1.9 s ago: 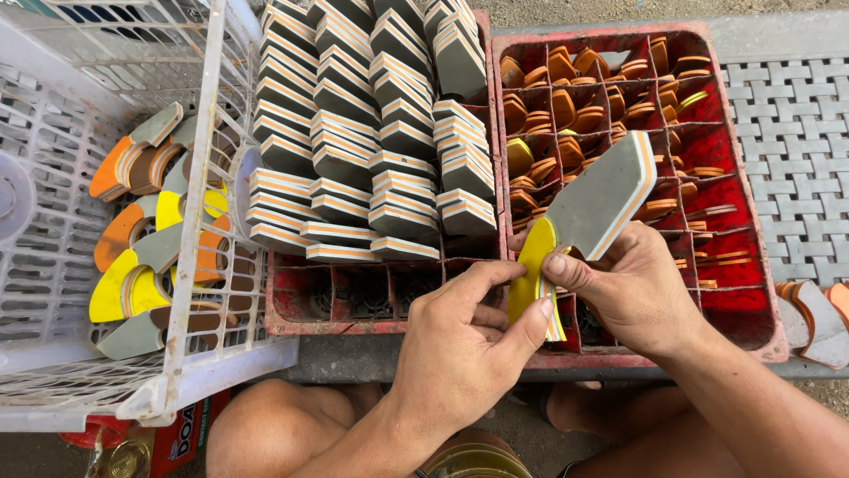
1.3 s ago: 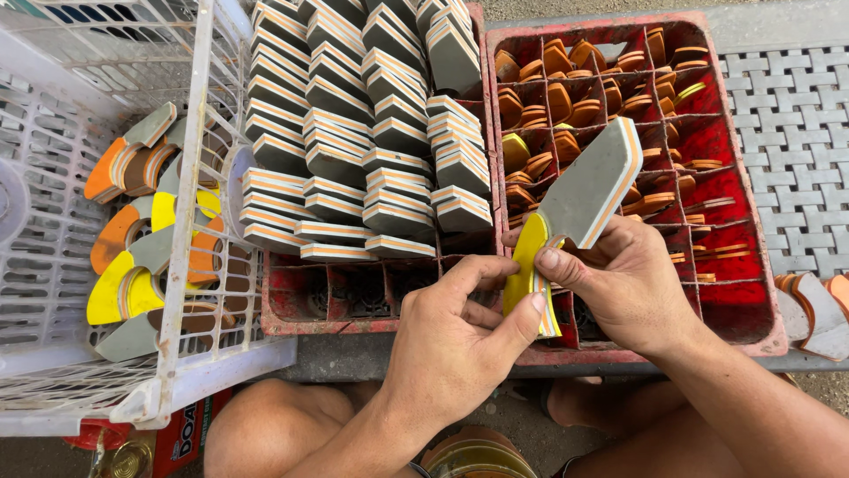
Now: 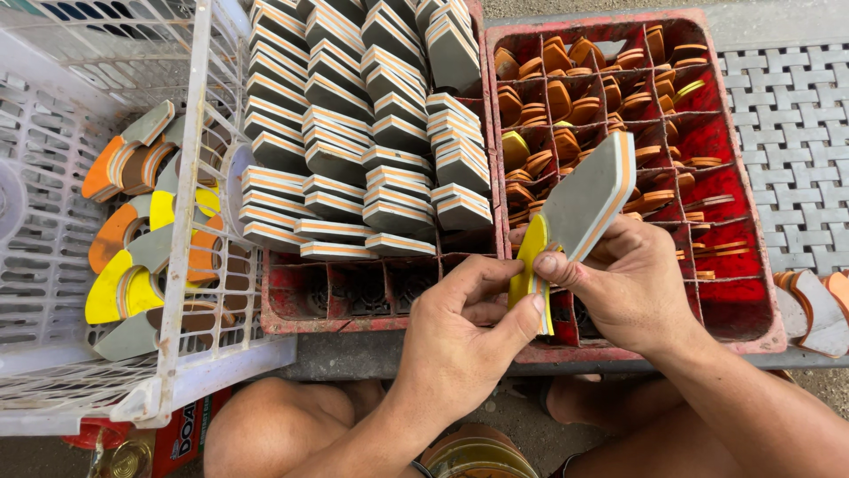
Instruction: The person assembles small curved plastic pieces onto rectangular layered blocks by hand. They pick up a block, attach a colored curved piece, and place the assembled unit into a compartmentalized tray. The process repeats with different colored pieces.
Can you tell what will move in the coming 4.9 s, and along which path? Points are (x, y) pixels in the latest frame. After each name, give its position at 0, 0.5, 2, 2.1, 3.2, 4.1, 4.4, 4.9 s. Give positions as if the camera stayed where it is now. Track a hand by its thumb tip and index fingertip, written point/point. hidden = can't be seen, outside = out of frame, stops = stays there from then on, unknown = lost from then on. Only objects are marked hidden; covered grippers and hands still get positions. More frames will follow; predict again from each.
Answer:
gray layered knife-shaped block with yellow handle: (564, 226) (572, 226) (570, 238) (559, 237) (549, 213) (579, 254) (580, 253) (572, 244)
left hand: (538, 302)/(530, 273) (539, 298)/(532, 278) (569, 350)/(546, 302) (563, 338)/(539, 294) (570, 320)/(541, 263) (565, 321)/(561, 288) (563, 315)/(558, 296) (549, 293)/(567, 291)
right hand: (540, 259)/(537, 236) (544, 262)/(540, 237) (591, 239)/(570, 201) (587, 234)/(581, 208) (557, 257)/(556, 229) (572, 291)/(549, 232) (550, 277)/(540, 249) (546, 267)/(535, 243)

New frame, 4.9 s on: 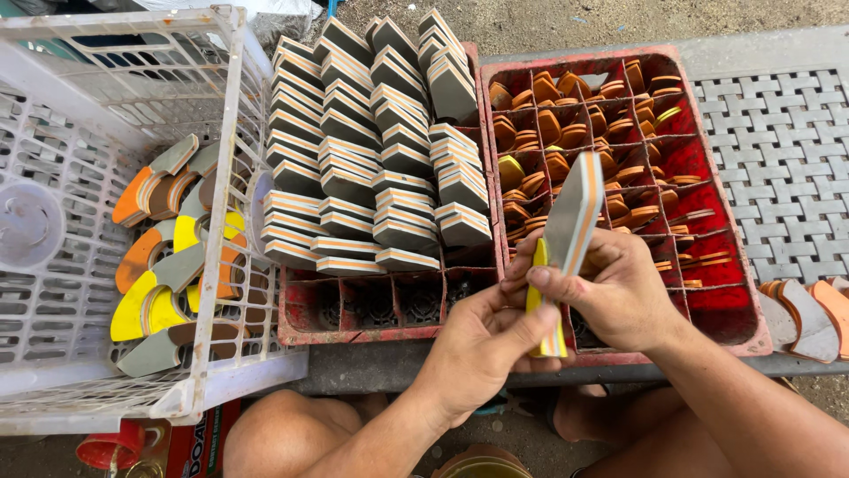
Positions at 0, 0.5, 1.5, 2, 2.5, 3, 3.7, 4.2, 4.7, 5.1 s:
gray layered knife-shaped block with yellow handle: (558, 255) (566, 297) (529, 270) (379, 250) (177, 223) stops
gray layered knife-shaped block with orange stripe: (407, 260) (407, 260) (407, 260) (407, 260) (407, 260) (413, 258) (545, 296) (526, 289) (454, 207) (465, 210)
left hand: (539, 300)/(557, 299) (521, 291)/(561, 319) (438, 277)/(495, 315) unknown
right hand: (535, 277)/(525, 255) (652, 195)/(544, 231) (676, 240)/(541, 220) (664, 226)/(669, 221) (632, 248)/(639, 235) (620, 253)/(628, 241) (563, 297)/(553, 264) (556, 270)/(529, 256) (542, 280)/(519, 260) (525, 278)/(530, 266)

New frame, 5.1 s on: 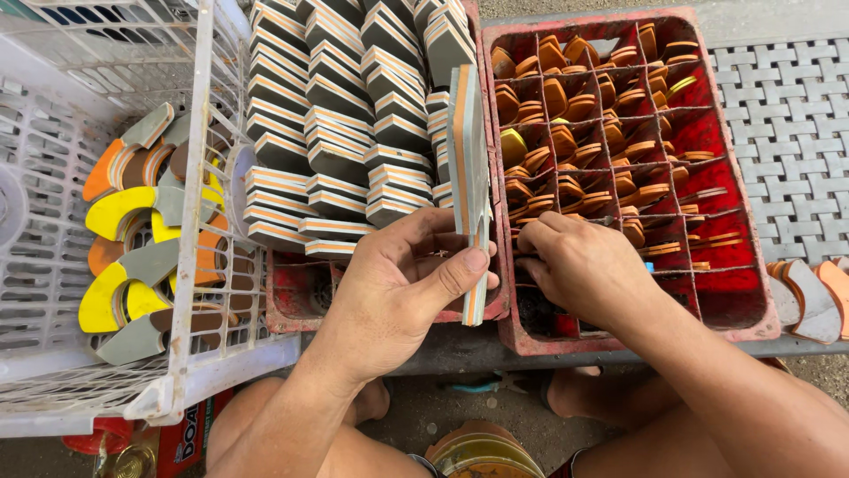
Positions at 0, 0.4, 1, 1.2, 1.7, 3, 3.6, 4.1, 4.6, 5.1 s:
gray layered knife-shaped block with orange stripe: (470, 194) (477, 196) (495, 254) (505, 258) (624, 233) (584, 239) (572, 217) (625, 233) (566, 185) (574, 200)
orange curved handle piece: hidden (576, 256) (552, 269) (536, 277) (537, 276) (525, 263) (529, 256) (558, 277) (535, 237) (576, 266)
left hand: (478, 255)/(486, 225) (484, 253)/(495, 236) (516, 291)/(532, 277) (530, 290)/(530, 283) (525, 293)/(516, 291) (544, 290)/(525, 260) (538, 286)/(527, 259) (538, 302)/(521, 254) (524, 273)/(508, 243) (561, 320)/(540, 269)
right hand: (529, 265)/(534, 252) (597, 217)/(604, 205) (562, 241)/(558, 227) (539, 282)/(521, 251) (598, 267)/(559, 238) (540, 267)/(540, 238) (537, 249)/(539, 233) (588, 268)/(556, 223) (562, 228)/(538, 221) (577, 251)/(540, 229)

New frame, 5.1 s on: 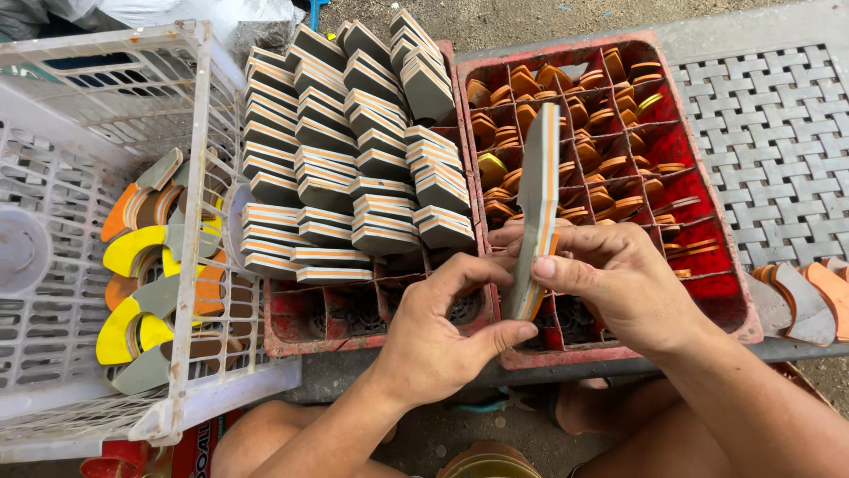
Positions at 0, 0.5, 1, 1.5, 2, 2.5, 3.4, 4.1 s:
gray layered knife-shaped block with orange stripe: (537, 215) (539, 221) (525, 215) (560, 253) (541, 241) (538, 239) (527, 277) (548, 299)
orange curved handle piece: (543, 276) (544, 283) (538, 291) (531, 299) (508, 282) (508, 281) (505, 317) (533, 343)
left hand: (530, 328)/(508, 281) (527, 334)/(511, 296) (518, 306)/(506, 262) (528, 329)/(546, 312) (519, 303)/(531, 293) (523, 309)/(530, 294) (484, 255)/(540, 290) (516, 291)/(551, 325)
right hand: (541, 262)/(511, 244) (544, 276)/(509, 255) (533, 254)/(522, 232) (557, 277)/(520, 245) (515, 264)/(503, 249) (512, 268)/(504, 251) (519, 308)/(501, 255) (610, 221)/(522, 271)

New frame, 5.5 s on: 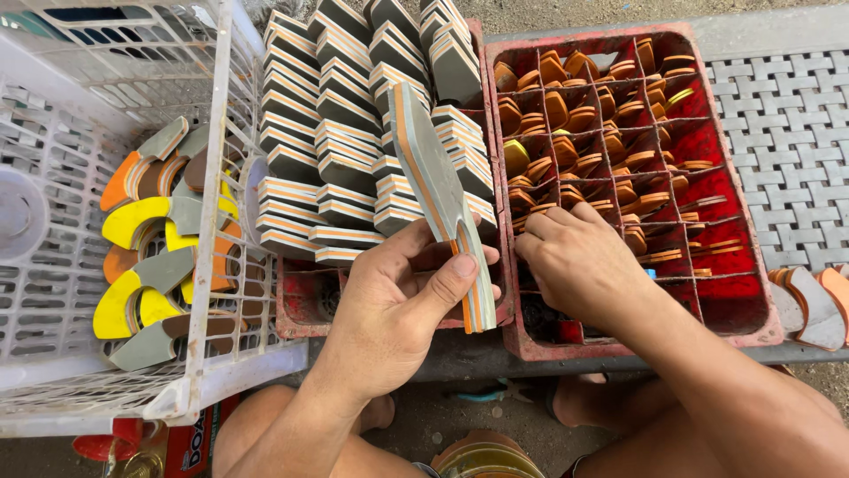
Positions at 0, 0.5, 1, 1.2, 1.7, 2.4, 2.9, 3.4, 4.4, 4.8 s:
gray layered knife-shaped block with orange stripe: (447, 206) (489, 222) (511, 237) (521, 241) (527, 244) (526, 245) (512, 237) (509, 238) (501, 231) (507, 235)
orange curved handle piece: (463, 289) (494, 293) (510, 307) (517, 311) (521, 314) (521, 312) (511, 303) (509, 305) (499, 296) (505, 301)
orange curved handle piece: hidden (631, 234) (568, 289) (550, 293) (544, 298) (543, 298) (531, 293) stops
left hand: (467, 261)/(480, 236) (505, 271)/(520, 248) (524, 281)/(532, 253) (530, 289)/(534, 253) (535, 294)/(536, 254) (537, 292)/(537, 253) (531, 291)/(535, 250) (525, 292)/(535, 257) (508, 266)/(520, 269) (512, 270)/(532, 268)
right hand: (540, 261)/(537, 259) (625, 199)/(623, 170) (559, 276)/(556, 229) (553, 274)/(552, 232) (551, 277)/(550, 237) (548, 275)/(544, 236) (552, 368)/(531, 214) (534, 376)/(519, 223) (531, 356)/(512, 228) (533, 361)/(520, 228)

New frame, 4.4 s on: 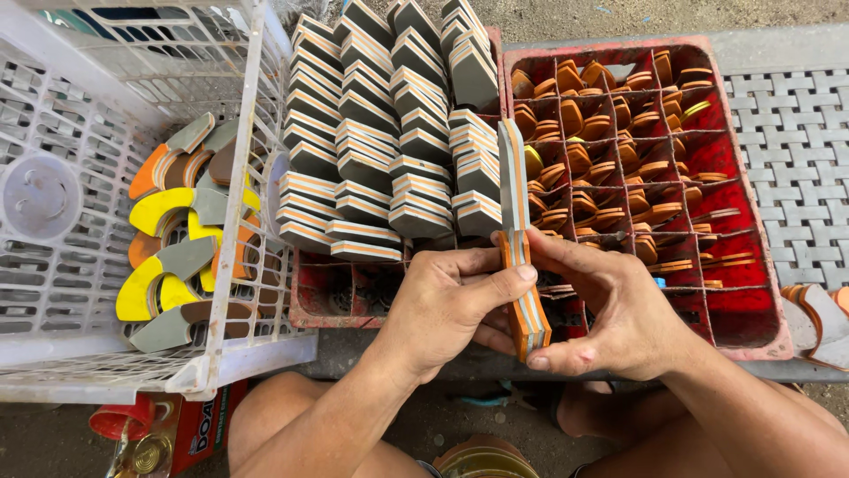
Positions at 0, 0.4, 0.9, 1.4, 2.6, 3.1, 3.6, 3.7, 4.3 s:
gray layered knife-shaped block with orange stripe: (517, 236) (524, 241) (529, 246) (526, 247) (524, 248) (551, 283) (589, 309) (580, 308) (556, 241)
orange curved handle piece: (512, 300) (519, 305) (522, 311) (521, 312) (520, 308) (526, 346) (567, 359) (558, 354) (525, 297)
orange curved handle piece: (537, 293) (539, 299) (549, 303) (542, 306) (540, 304) (555, 345) (589, 362) (580, 357) (555, 310)
left hand: (523, 271)/(535, 274) (527, 275)/(546, 275) (535, 282)/(556, 271) (533, 282)/(553, 270) (537, 291)/(552, 282) (556, 331)/(573, 315) (549, 289)/(580, 334) (553, 296)/(580, 329) (484, 237)/(535, 240)
right hand: (542, 361)/(527, 234) (544, 366)/(536, 235) (552, 374)/(540, 233) (545, 384)/(536, 241) (542, 376)/(537, 246) (585, 317)/(551, 252) (705, 246)/(565, 269) (685, 269)/(560, 273) (563, 302)/(523, 232)

